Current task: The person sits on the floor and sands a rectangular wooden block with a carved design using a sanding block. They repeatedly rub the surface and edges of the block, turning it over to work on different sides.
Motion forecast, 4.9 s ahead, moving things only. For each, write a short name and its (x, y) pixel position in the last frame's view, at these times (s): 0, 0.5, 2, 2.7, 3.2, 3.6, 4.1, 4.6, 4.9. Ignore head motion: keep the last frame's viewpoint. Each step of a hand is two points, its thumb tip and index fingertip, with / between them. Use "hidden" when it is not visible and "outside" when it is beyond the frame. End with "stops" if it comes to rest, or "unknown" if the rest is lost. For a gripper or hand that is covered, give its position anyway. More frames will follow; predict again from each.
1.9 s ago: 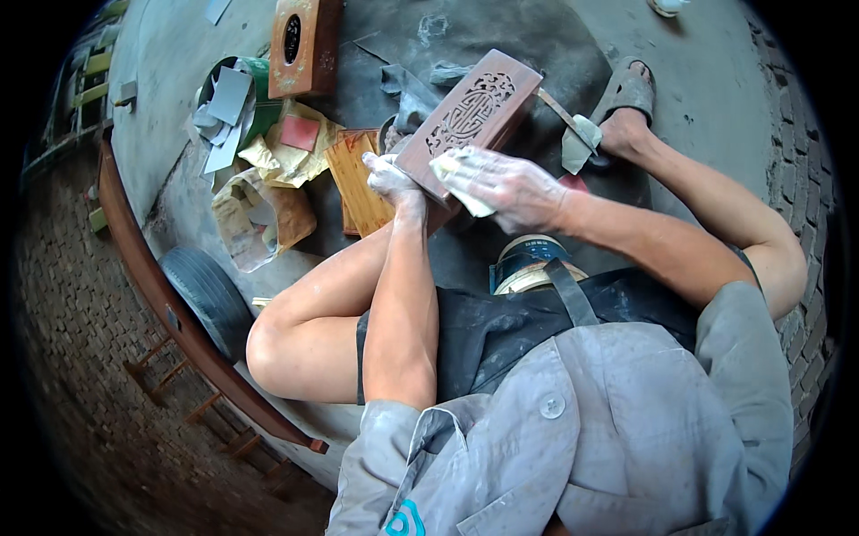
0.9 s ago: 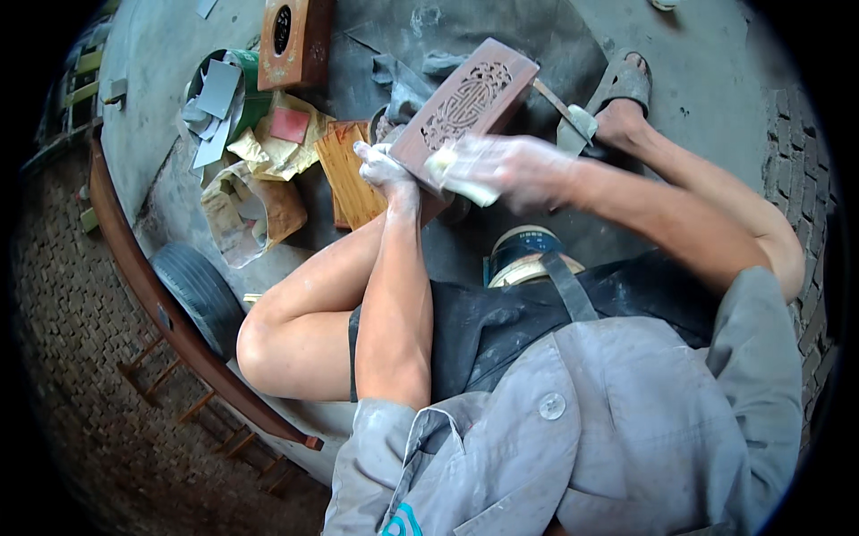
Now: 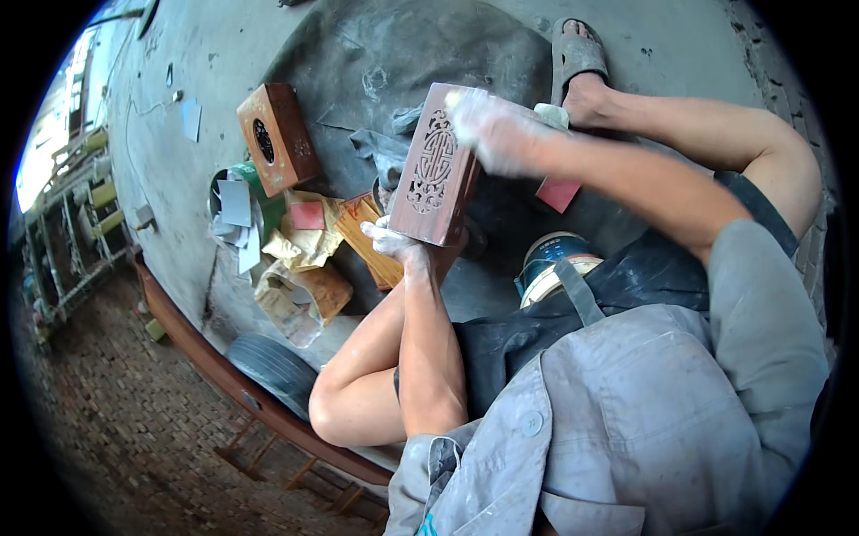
carved wooden box: (439, 163) (441, 155) (446, 162) (437, 170) (447, 161) (473, 165) (472, 144) (457, 154) (456, 161)
folded sandpaper sanding pad: (466, 113) (410, 225) (477, 59) (467, 65) (408, 191) (535, 138) (536, 102) (533, 96) (530, 86)
left hand: (367, 217)/(403, 191) (374, 216)/(407, 194) (462, 212)/(432, 179) (453, 224)/(428, 192) (371, 225)/(398, 220) (387, 157)/(408, 168) (457, 117)/(459, 112) (405, 156)/(436, 153) (383, 184)/(417, 185)
right hand: (478, 144)/(455, 120) (425, 234)/(408, 214) (486, 64)/(478, 50) (462, 100)/(450, 78) (432, 205)/(409, 179) (523, 137)/(514, 142) (557, 99)/(537, 98) (555, 86)/(530, 91) (545, 78)/(520, 70)

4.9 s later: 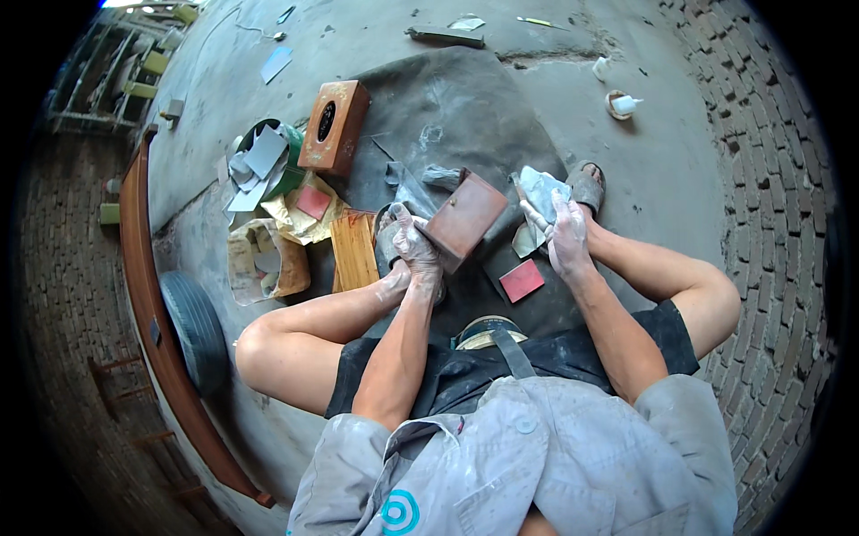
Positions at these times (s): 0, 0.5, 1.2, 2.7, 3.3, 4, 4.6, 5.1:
carved wooden box: (462, 220) (479, 225) (481, 208) (482, 213) (482, 203) (487, 192) (480, 193) (474, 194)
folded sandpaper sanding pad: (542, 190) (502, 188) (491, 163) (485, 175) (500, 162) (483, 203) (483, 219) (498, 183)
left hand: (401, 207)/(423, 222) (418, 204)/(452, 224) (434, 181)/(455, 209) (438, 175)/(457, 201) (436, 175)/(456, 202) (428, 181)/(451, 209) (418, 182)/(443, 205) (423, 179)/(447, 202)
right hand: (555, 189)/(541, 178) (504, 223)/(491, 192) (496, 199)/(483, 167) (498, 200)/(482, 174) (498, 201)/(492, 167) (484, 244)/(477, 206) (484, 257)/(476, 222) (495, 221)/(491, 190)

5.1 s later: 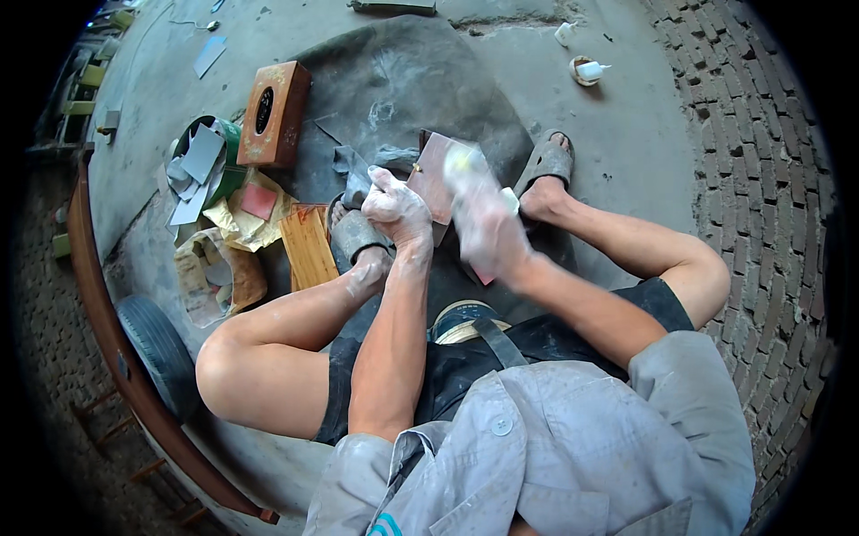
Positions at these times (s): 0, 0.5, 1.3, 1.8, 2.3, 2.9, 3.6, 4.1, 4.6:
carved wooden box: (434, 177) (450, 174) (463, 165) (463, 163) (464, 163) (466, 162) (457, 167) (451, 172) (422, 177)
folded sandpaper sanding pad: (462, 163) (481, 139) (423, 180) (429, 187) (434, 190) (416, 179) (514, 183) (495, 139) (445, 161)
left hand: (372, 166)/(402, 188) (365, 170)/(418, 195) (363, 179)/(406, 204) (364, 176)/(407, 202) (370, 174)/(413, 192) (377, 168)/(414, 187) (374, 149)/(409, 174) (371, 157)/(404, 178) (343, 172)/(377, 178)
right hand: (462, 207)/(454, 172) (481, 169)/(476, 135) (441, 224)/(422, 185) (444, 234)/(425, 191) (446, 238)/(432, 196) (432, 227)/(417, 183) (516, 225)/(509, 186) (490, 169)/(488, 136) (450, 196)/(445, 158)

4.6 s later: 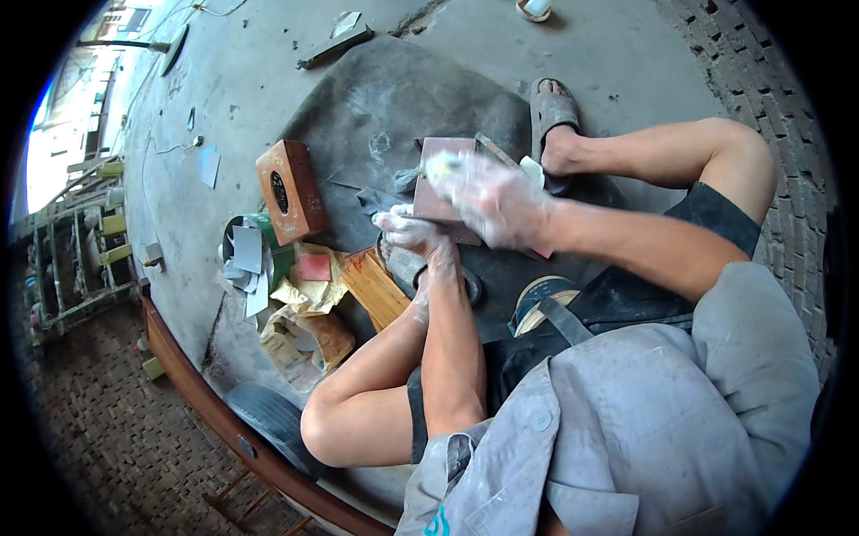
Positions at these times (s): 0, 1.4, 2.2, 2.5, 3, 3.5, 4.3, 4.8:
carved wooden box: (442, 188) (445, 195) (462, 170) (455, 189) (456, 201) (455, 200) (457, 194) (458, 184)
folded sandpaper sanding pad: (442, 170) (434, 141) (422, 193) (459, 140) (437, 157) (436, 159) (454, 153) (467, 145)
left hand: (371, 217)/(403, 207) (390, 211)/(405, 213) (392, 214)/(422, 212) (385, 215)/(414, 220) (386, 218)/(421, 217) (383, 222)/(420, 219) (383, 218)/(423, 217) (384, 215)/(418, 209)
right hand: (462, 199)/(440, 167) (447, 174)/(428, 143) (455, 239)/(424, 203) (479, 176)/(454, 143) (465, 181)/(437, 153) (466, 187)/(435, 166) (481, 190)/(451, 156) (489, 189)/(465, 157)

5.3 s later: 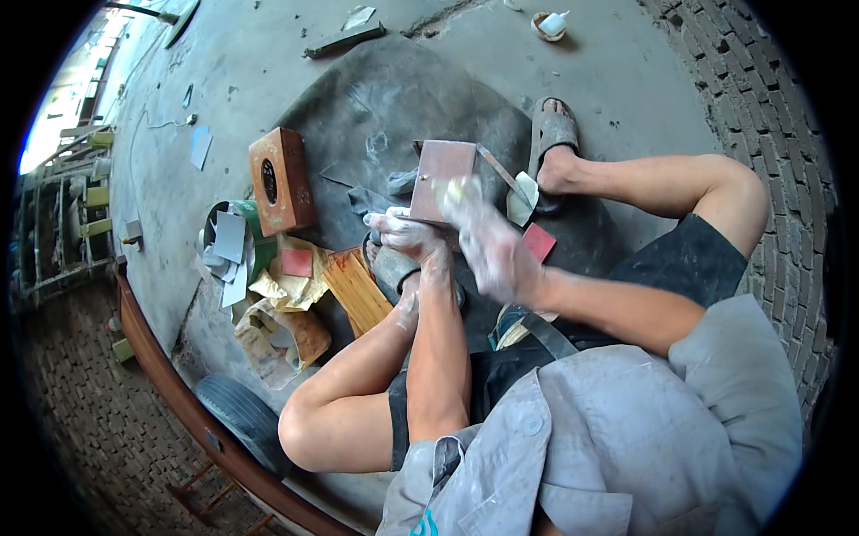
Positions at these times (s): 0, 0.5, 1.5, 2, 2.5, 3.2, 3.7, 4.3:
carved wooden box: (442, 178) (468, 160) (441, 184) (446, 163) (411, 195) (430, 195) (438, 200) (445, 194)
folded sandpaper sanding pad: (452, 196) (433, 194) (459, 170) (409, 189) (449, 168) (456, 147) (445, 148) (477, 158)
left hand: (373, 210)/(407, 205) (413, 183)/(432, 195) (371, 207)/(407, 203) (379, 207)/(415, 202) (339, 219)/(380, 203) (350, 214)/(391, 201) (361, 211)/(394, 214) (359, 215)/(391, 223)
right hand: (465, 232)/(451, 196) (459, 233)/(438, 202) (464, 227)/(446, 190) (417, 232)/(404, 193) (464, 199)/(442, 163) (468, 189)/(453, 157) (457, 188)/(438, 160) (490, 187)/(473, 161)

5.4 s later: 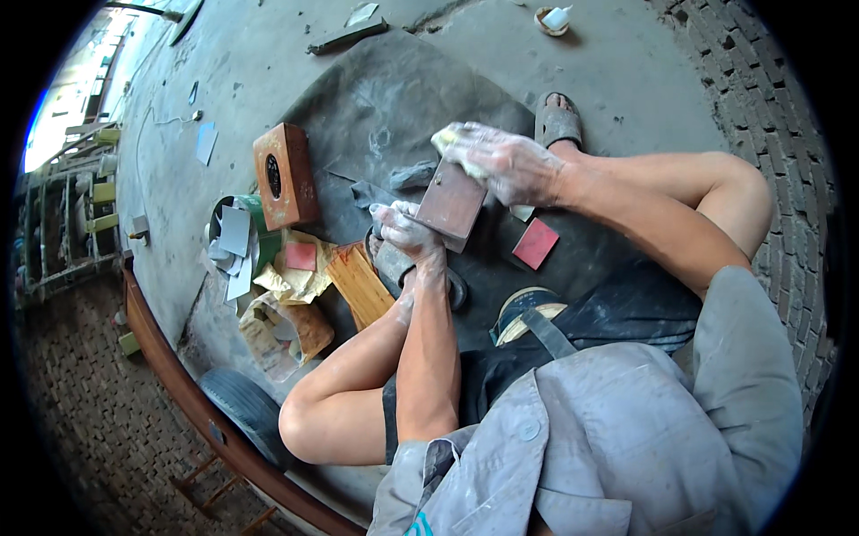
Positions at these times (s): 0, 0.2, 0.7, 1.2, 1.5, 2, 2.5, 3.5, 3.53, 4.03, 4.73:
carved wooden box: (452, 198) (450, 201) (460, 179) (478, 170) (469, 170) (420, 188) (429, 183) (461, 181) (460, 183) (460, 180) (455, 195)
folded sandpaper sanding pad: (450, 142) (451, 155) (454, 217) (434, 203) (461, 212) (452, 200) (431, 208) (437, 215) (440, 227) (424, 217) (450, 140)
left hand: (369, 208)/(404, 215) (365, 210)/(400, 218) (379, 205)/(410, 211) (395, 195)/(424, 204) (390, 193)/(426, 201) (346, 214)/(384, 206) (358, 214)/(393, 212) (376, 220)/(410, 219) (376, 220)/(410, 220) (378, 221)/(409, 223) (378, 215)/(402, 219)
right hand: (476, 171)/(443, 149) (479, 194)/(452, 168) (476, 247)/(450, 212) (457, 245)/(435, 207) (481, 249)/(461, 211) (471, 253)/(449, 212) (449, 258)/(432, 214) (456, 262)/(435, 220) (456, 263)/(435, 219) (444, 257)/(424, 216) (464, 186)/(443, 156)

